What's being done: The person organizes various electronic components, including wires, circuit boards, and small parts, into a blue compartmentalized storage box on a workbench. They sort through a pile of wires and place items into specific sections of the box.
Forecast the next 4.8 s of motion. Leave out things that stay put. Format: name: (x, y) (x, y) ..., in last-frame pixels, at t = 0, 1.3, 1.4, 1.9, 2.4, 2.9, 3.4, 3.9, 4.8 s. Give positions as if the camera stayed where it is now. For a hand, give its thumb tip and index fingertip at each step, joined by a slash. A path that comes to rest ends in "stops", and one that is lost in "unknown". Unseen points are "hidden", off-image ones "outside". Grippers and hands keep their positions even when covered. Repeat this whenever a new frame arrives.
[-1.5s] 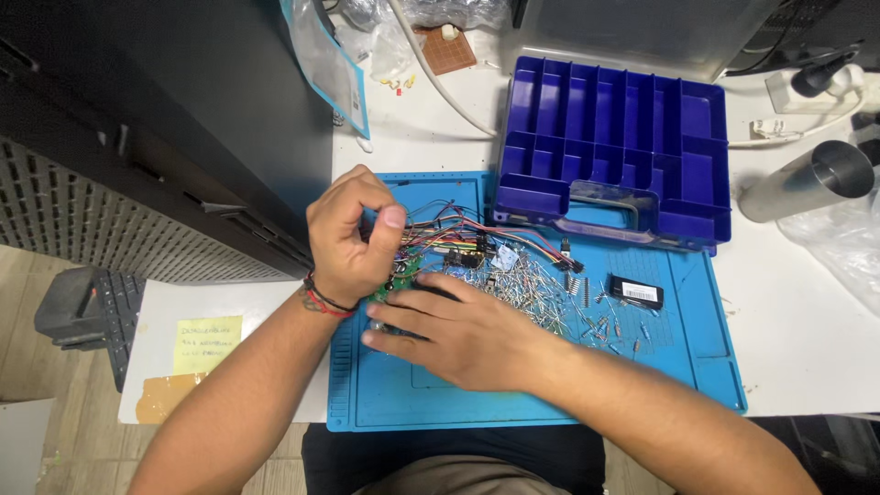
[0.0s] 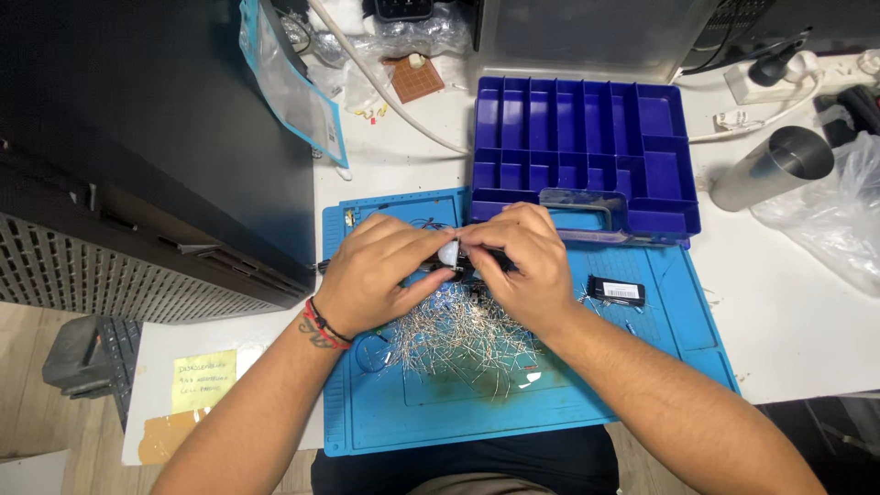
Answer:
sensor module with white dome: (451, 254) (485, 177) stops
short blue jumper wire: (371, 352) (371, 352) (371, 352) (371, 352) (387, 351) (410, 322) (435, 290) (462, 257) (453, 261)
tangled pile of resistors and leads: (461, 334) (461, 334) (461, 334) (461, 313) (456, 320) (426, 329) (432, 332) (446, 323) (446, 323)
left hand: (449, 269)/(455, 236) (462, 188)/(458, 155) (449, 221)/(449, 192) (401, 255)/(400, 237) (398, 255)/(397, 241) (402, 258)/(401, 246) (415, 299)/(419, 271) (430, 280)/(444, 280) (435, 265)/(436, 259)
right hand: (462, 240)/(460, 239) (446, 282)/(442, 278) (439, 290)/(440, 286) (398, 377)/(383, 350) (391, 367)/(399, 355) (404, 354)/(407, 332) (433, 311)/(431, 311) (489, 235)/(484, 234) (456, 268)/(465, 254)

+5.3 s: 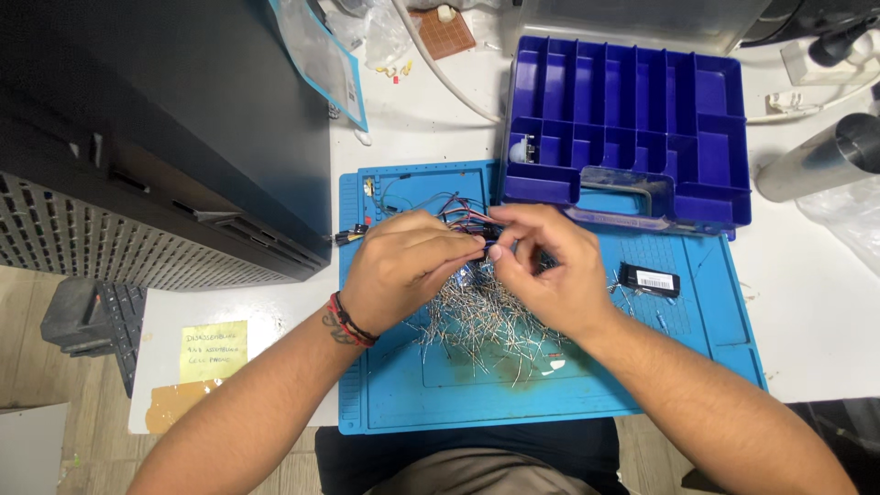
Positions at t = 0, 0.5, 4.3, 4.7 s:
short blue jumper wire: (488, 241) (489, 246) (548, 154) (548, 154)
left hand: (471, 249)/(484, 245) (475, 254)/(479, 237) (427, 227)/(447, 219) (425, 223)/(447, 219)
right hand: (496, 247)/(495, 217) (503, 237)/(509, 230) unknown

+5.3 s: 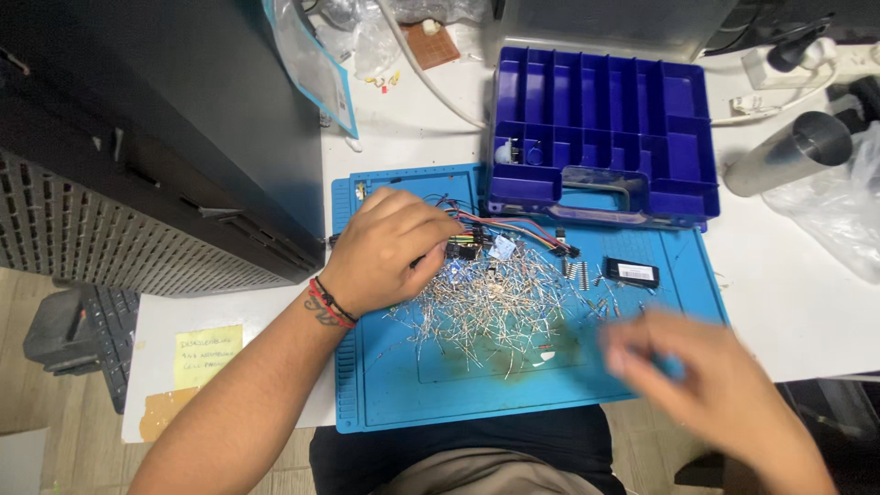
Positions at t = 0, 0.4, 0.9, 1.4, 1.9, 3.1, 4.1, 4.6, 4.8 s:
small pale blue square component: (502, 249) (503, 244) (515, 228) (575, 135) (563, 150) stops
left hand: (444, 240)/(461, 231) (447, 240)/(462, 235) (445, 237)/(460, 232) (445, 240)/(459, 235) (427, 219)/(445, 205) (447, 231)/(387, 258) (487, 270)/(494, 263) (491, 281)/(500, 275) (422, 215)/(443, 253)
right hand: (608, 372)/(598, 359) (514, 259)/(525, 246) (521, 229)/(520, 228) (597, 143)/(589, 137) (613, 156)/(664, 120) (534, 253)/(522, 244) (498, 289)/(492, 268) (507, 293)/(494, 313) (519, 277)/(517, 299)

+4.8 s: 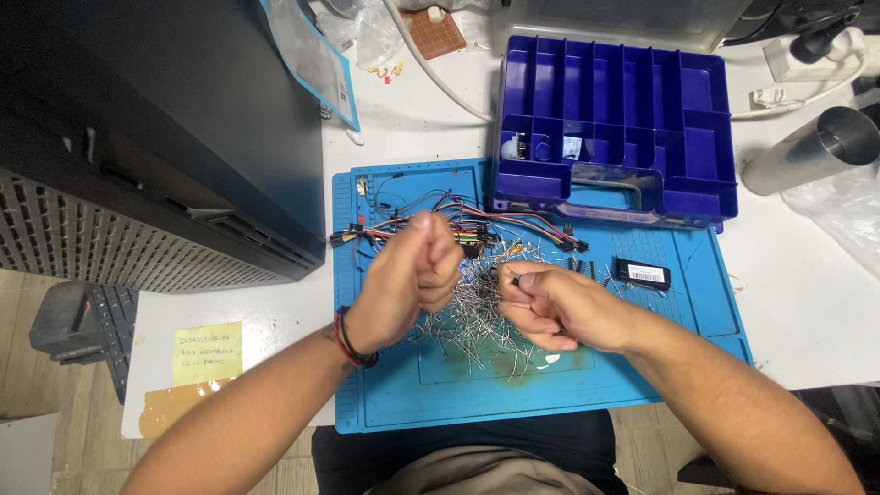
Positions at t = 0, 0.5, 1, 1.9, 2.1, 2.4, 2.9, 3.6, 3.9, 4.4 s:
small dark cylindrical component: (517, 281) (509, 285) (511, 297) hidden hidden hidden (646, 190) (627, 161) stops
left hand: (424, 216)/(444, 256) (398, 204)/(421, 240) (390, 215)/(408, 234) (463, 230)/(470, 247) (486, 229)/(491, 246) (505, 237)/(511, 253) (459, 258)/(446, 280) (480, 264)/(442, 288) (445, 197)/(420, 192) (443, 199)/(411, 187)
right hand: (523, 281)/(521, 304) (518, 290)/(518, 307) (513, 310)/(506, 340) (487, 364)/(493, 405) (516, 361)/(516, 394) (522, 368)/(518, 405) (642, 203)/(641, 195) (622, 165)/(667, 114) (709, 273)/(712, 254) (671, 340)/(722, 285)

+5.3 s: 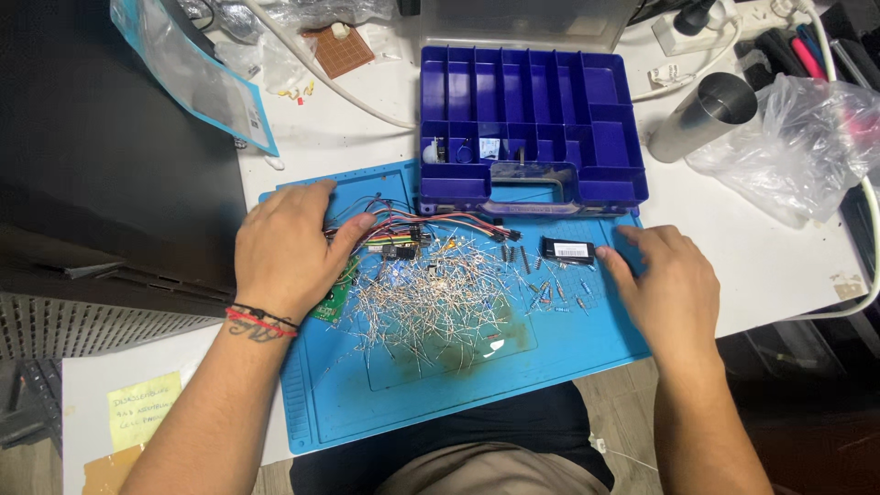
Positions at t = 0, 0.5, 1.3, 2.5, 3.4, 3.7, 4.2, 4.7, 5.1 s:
black module with barcode label: (567, 250) (567, 250) (567, 250) (567, 250) (567, 250) (567, 250) (568, 249) (627, 180) (620, 178)
left hand: (369, 215)/(333, 198) (379, 222)/(342, 203) (377, 220)/(346, 210) (374, 221)/(349, 218) (372, 220)/(347, 222) (372, 220)/(347, 223) (376, 219)/(350, 220) stops
right hand: (606, 252)/(621, 234) (615, 246)/(618, 250) (646, 242)/(627, 226) (631, 222)/(654, 222) (584, 81)/(596, 92) (608, 101)/(620, 114) (577, 270)/(583, 239) (633, 207)/(644, 165) (623, 202)/(634, 159)

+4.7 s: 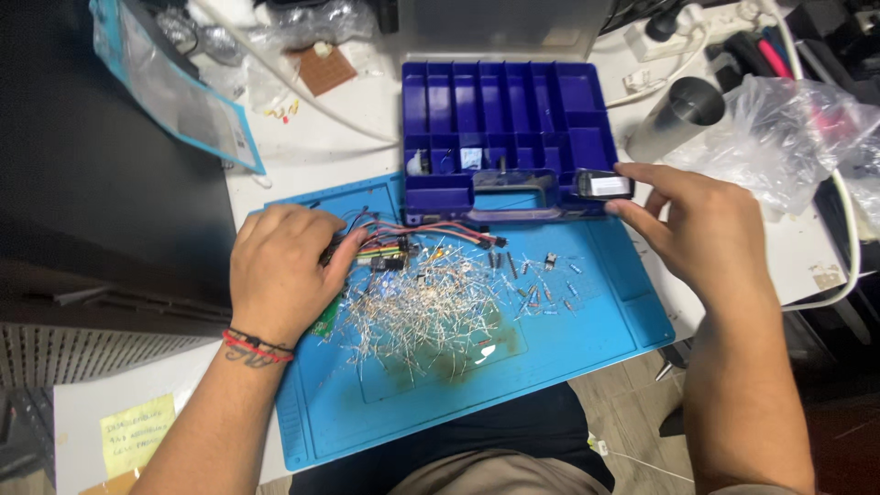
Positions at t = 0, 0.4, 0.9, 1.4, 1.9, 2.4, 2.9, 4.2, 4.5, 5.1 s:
black module with barcode label: (604, 184) (595, 183) (587, 188) (592, 192) (583, 181) stops
bunch of small yellow and blue capacitors: (439, 254) (439, 254) (439, 254) (439, 254) (439, 254) (439, 254) (425, 236) (429, 215) (436, 188) (427, 194)
left hand: (361, 232)/(339, 231) (358, 231)/(339, 231) (362, 232)/(346, 229) (369, 238)/(354, 232) (388, 261)/(370, 246) (392, 274)/(377, 241) (380, 248)/(367, 229) (384, 262)/(379, 229) (358, 252)/(367, 232) (367, 266)/(365, 252)
right hand: (612, 209)/(620, 169) (602, 205)/(611, 163) (606, 188)/(607, 175) (609, 192)/(600, 186) (642, 187)/(658, 227) (649, 184)/(653, 219) (451, 229)/(459, 237) (429, 214)/(427, 214) (451, 186)/(445, 184) (412, 257)/(405, 252)

